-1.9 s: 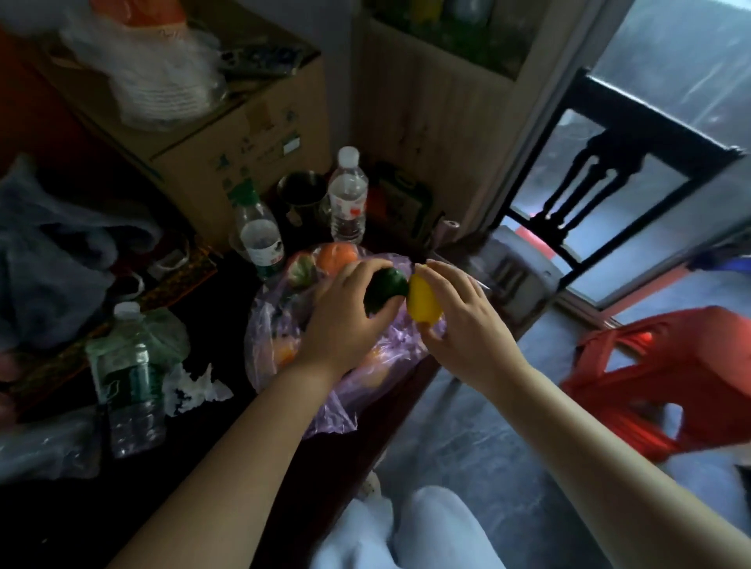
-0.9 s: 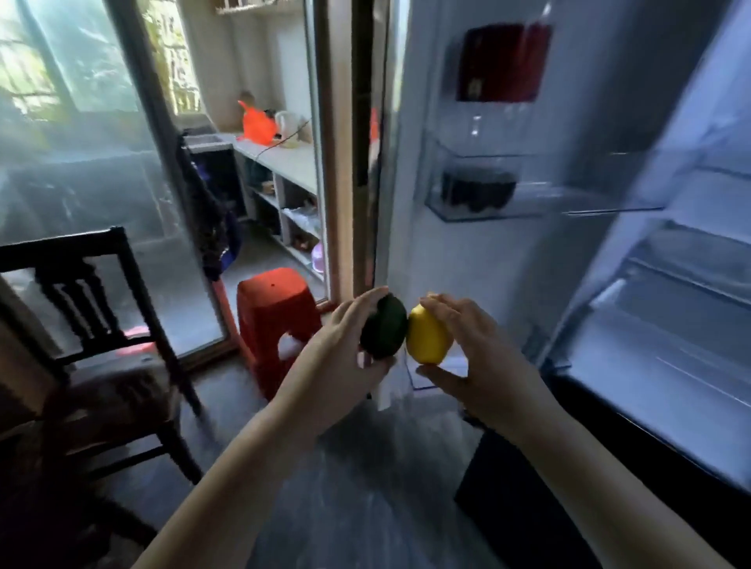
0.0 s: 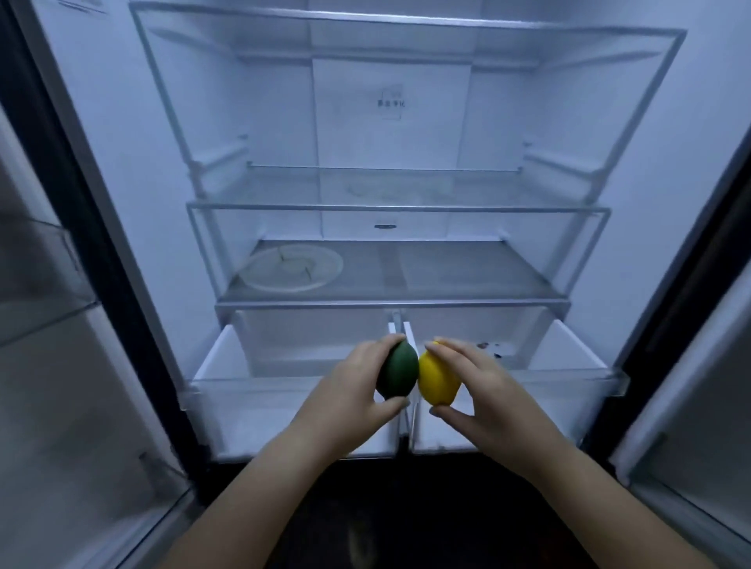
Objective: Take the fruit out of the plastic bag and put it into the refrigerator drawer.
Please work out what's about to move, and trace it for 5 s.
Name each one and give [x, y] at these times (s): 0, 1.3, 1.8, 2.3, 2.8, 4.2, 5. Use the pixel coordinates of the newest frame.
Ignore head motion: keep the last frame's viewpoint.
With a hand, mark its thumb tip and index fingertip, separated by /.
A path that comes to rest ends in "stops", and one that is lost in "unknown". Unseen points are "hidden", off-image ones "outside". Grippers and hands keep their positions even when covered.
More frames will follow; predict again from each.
green lime: [398, 368] [361, 382] [355, 397] [353, 404] hidden [433, 454] hidden
yellow lemon: [438, 377] [434, 371] [430, 384] [439, 394] [443, 373] hidden hidden
left hand: [408, 396]/[408, 333] [366, 390]/[368, 366] [356, 405]/[365, 381] [368, 399]/[365, 391] [376, 338]/[373, 346] [167, 553]/[38, 443] unknown
right hand: [431, 411]/[424, 345] [438, 386]/[417, 360] [432, 394]/[415, 373] [444, 396]/[424, 385] [435, 340]/[425, 336] [171, 487]/[95, 393] unknown

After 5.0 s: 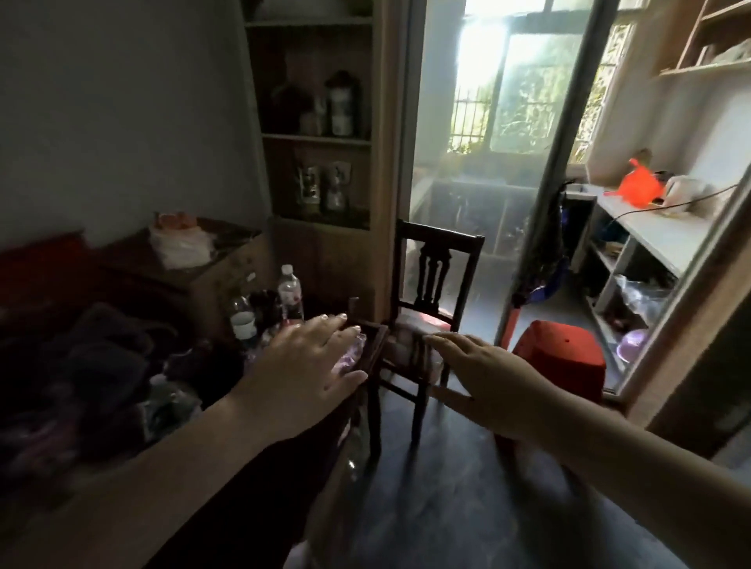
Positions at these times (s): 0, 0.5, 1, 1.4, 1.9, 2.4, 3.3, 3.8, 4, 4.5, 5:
green lime: hidden hidden hidden hidden hidden hidden hidden [282, 359] [282, 358] [302, 323] [375, 303]
yellow lemon: hidden [293, 349] [293, 349] [293, 349] [293, 349] [293, 349] [295, 355] [296, 359] [297, 355] [321, 321] [398, 304]
left hand: [363, 373]/[353, 338] [318, 363]/[298, 342] [348, 354]/[325, 342] [320, 348]/[307, 337] [300, 356]/[296, 354] [281, 358]/[275, 345] [286, 363]/[280, 349] [286, 365]/[277, 348] [286, 363]/[278, 346] [306, 333]/[300, 309] [378, 320]/[377, 287]
right hand: [424, 384]/[419, 325] [361, 354]/[348, 319] [375, 350]/[361, 328] [338, 346]/[325, 330] [302, 351]/[293, 340] [298, 348]/[285, 335] [299, 354]/[288, 345] [294, 360]/[290, 349] [293, 358]/[290, 344] [319, 327]/[313, 307] [393, 315]/[393, 288]

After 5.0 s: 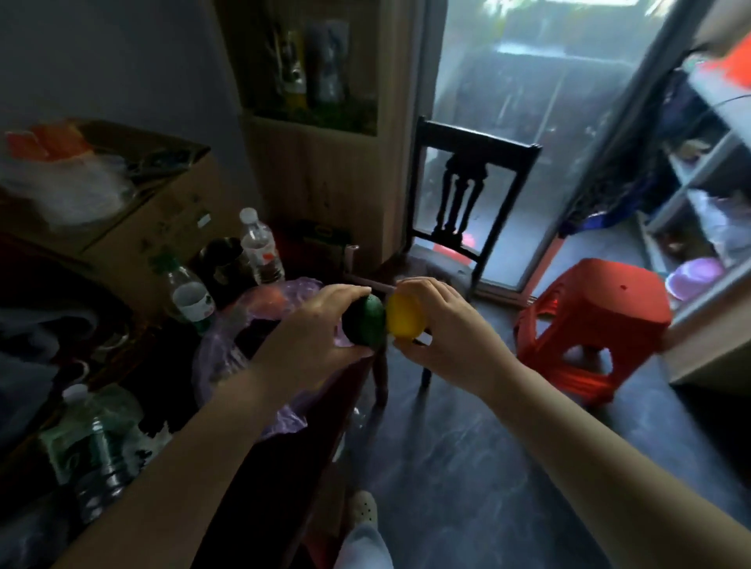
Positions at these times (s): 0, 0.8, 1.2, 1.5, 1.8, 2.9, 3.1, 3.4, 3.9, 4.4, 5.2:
green lime: [365, 320] outside hidden hidden hidden hidden hidden hidden hidden hidden hidden
yellow lemon: [406, 313] outside hidden hidden hidden hidden hidden hidden hidden hidden hidden
left hand: [371, 351]/[368, 290] outside unknown
right hand: [396, 343]/[397, 290] outside unknown

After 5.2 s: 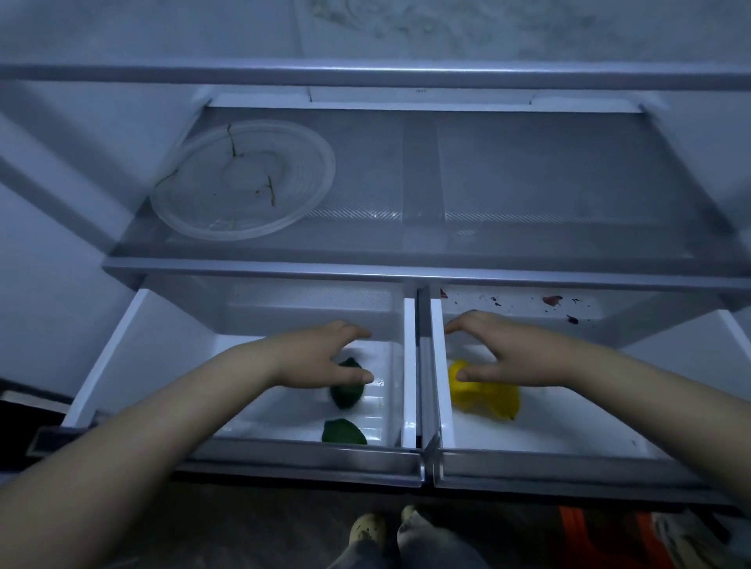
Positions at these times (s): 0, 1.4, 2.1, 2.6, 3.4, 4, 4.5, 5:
left hand: [371, 376]/[372, 328] outside unknown
right hand: [452, 372]/[437, 324] outside unknown

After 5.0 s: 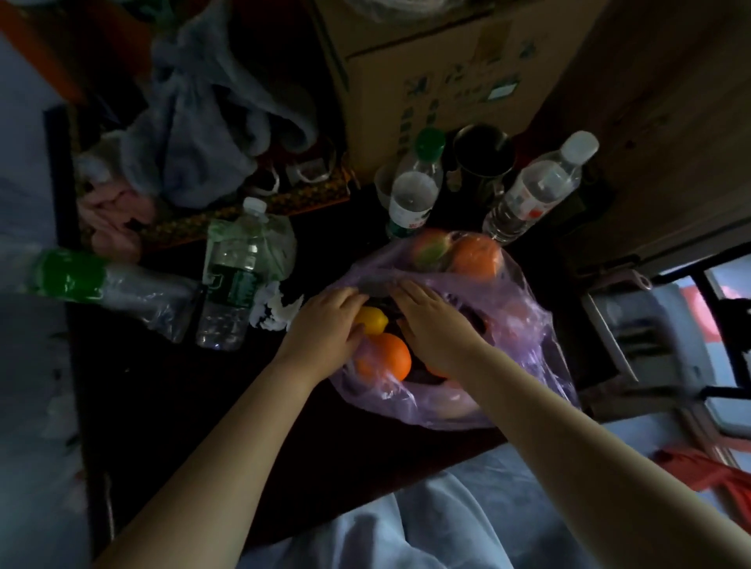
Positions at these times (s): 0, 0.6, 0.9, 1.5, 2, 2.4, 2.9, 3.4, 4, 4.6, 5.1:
yellow lemon: [371, 320] [371, 320] [372, 318] [376, 320] [372, 323] [373, 319] [443, 296] outside hidden hidden hidden
green lime: hidden hidden [377, 288] [388, 296] [411, 311] [409, 314] [510, 315] outside hidden hidden hidden
left hand: [362, 329]/[364, 294] [346, 308]/[351, 273] [362, 315]/[369, 299] [365, 333]/[369, 306] [364, 336]/[367, 306] [370, 338]/[375, 298] [447, 327]/[456, 271] outside unknown
right hand: [398, 314]/[391, 278] [396, 290]/[381, 255] [391, 295]/[376, 270] [405, 310]/[381, 277] [433, 324]/[415, 287] [419, 330]/[411, 289] [493, 343]/[518, 285] outside unknown

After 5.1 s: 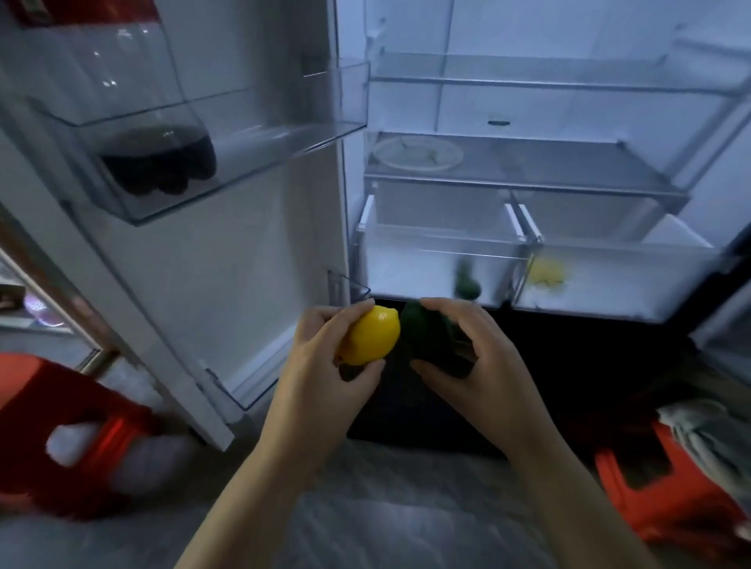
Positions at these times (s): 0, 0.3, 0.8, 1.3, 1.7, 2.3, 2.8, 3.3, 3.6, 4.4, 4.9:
yellow lemon: [370, 334] [476, 302] [508, 272] [460, 211] [447, 209] [442, 209] [448, 209] [505, 209] [537, 205] [571, 254] [570, 265]
green lime: [427, 331] [539, 299] [557, 267] [492, 206] [479, 198] [470, 205] [463, 211] hidden hidden hidden hidden
left hand: [383, 361]/[374, 300] [485, 325]/[482, 271] [511, 293]/[515, 250] [464, 226]/[466, 194] [454, 224]/[452, 193] [450, 224]/[445, 194] [455, 223]/[449, 194] [508, 224]/[512, 194] [537, 217]/[545, 192] [568, 256]/[573, 247] [567, 265]/[578, 256]
right hand: [413, 366]/[421, 303] [513, 332]/[525, 275] [539, 299]/[548, 253] [484, 230]/[488, 199] [475, 220]/[472, 194] [436, 275]/[420, 260] [448, 247]/[438, 236] [574, 224]/[579, 236] [582, 230]/[589, 244] [611, 230]/[611, 243] [610, 231]/[609, 245]

